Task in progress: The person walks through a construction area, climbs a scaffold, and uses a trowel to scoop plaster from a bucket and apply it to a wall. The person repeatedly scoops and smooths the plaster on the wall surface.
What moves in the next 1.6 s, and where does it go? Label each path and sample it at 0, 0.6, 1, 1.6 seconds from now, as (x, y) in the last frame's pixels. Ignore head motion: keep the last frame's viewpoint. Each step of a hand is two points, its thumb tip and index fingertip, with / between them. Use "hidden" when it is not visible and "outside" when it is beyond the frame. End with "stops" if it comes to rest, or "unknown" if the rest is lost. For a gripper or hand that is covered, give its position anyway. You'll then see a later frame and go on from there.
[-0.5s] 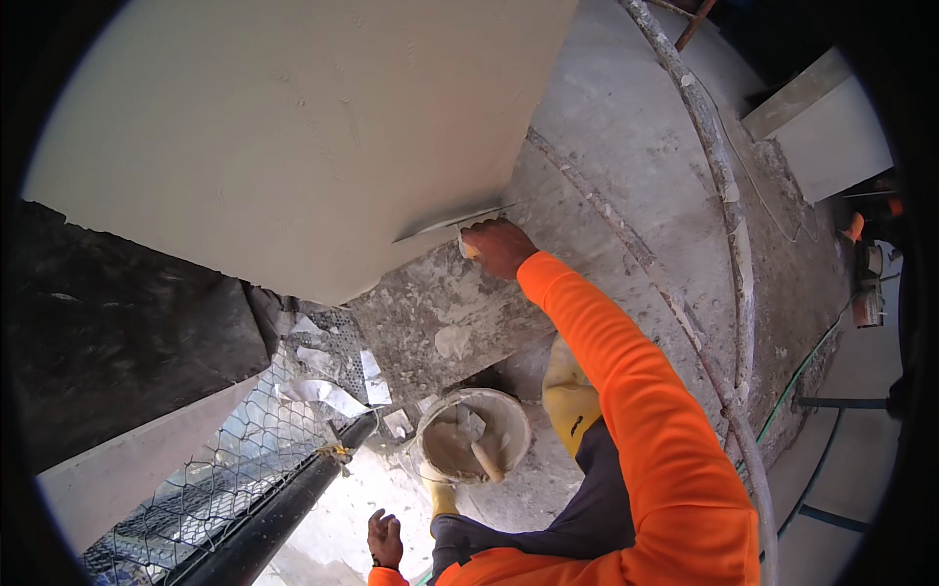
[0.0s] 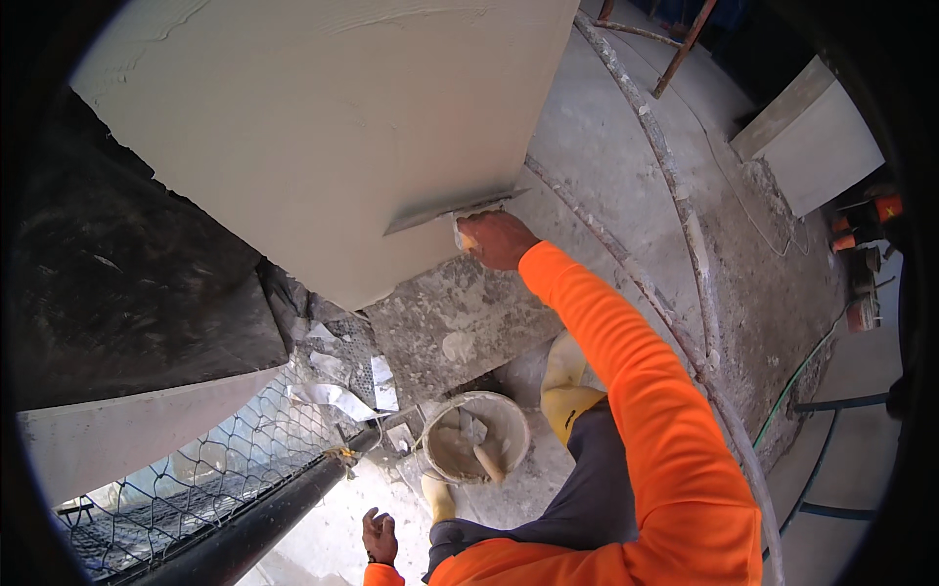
steel finishing trowel with yellow handle: (456, 217) (462, 160) (474, 91) outside
left hand: (388, 519)/(377, 510) (383, 516)/(371, 507) (374, 514)/(361, 505) (368, 505)/(355, 495)
right hand: (475, 247)/(468, 233) (483, 200)/(468, 181) (494, 148)/(482, 125) outside

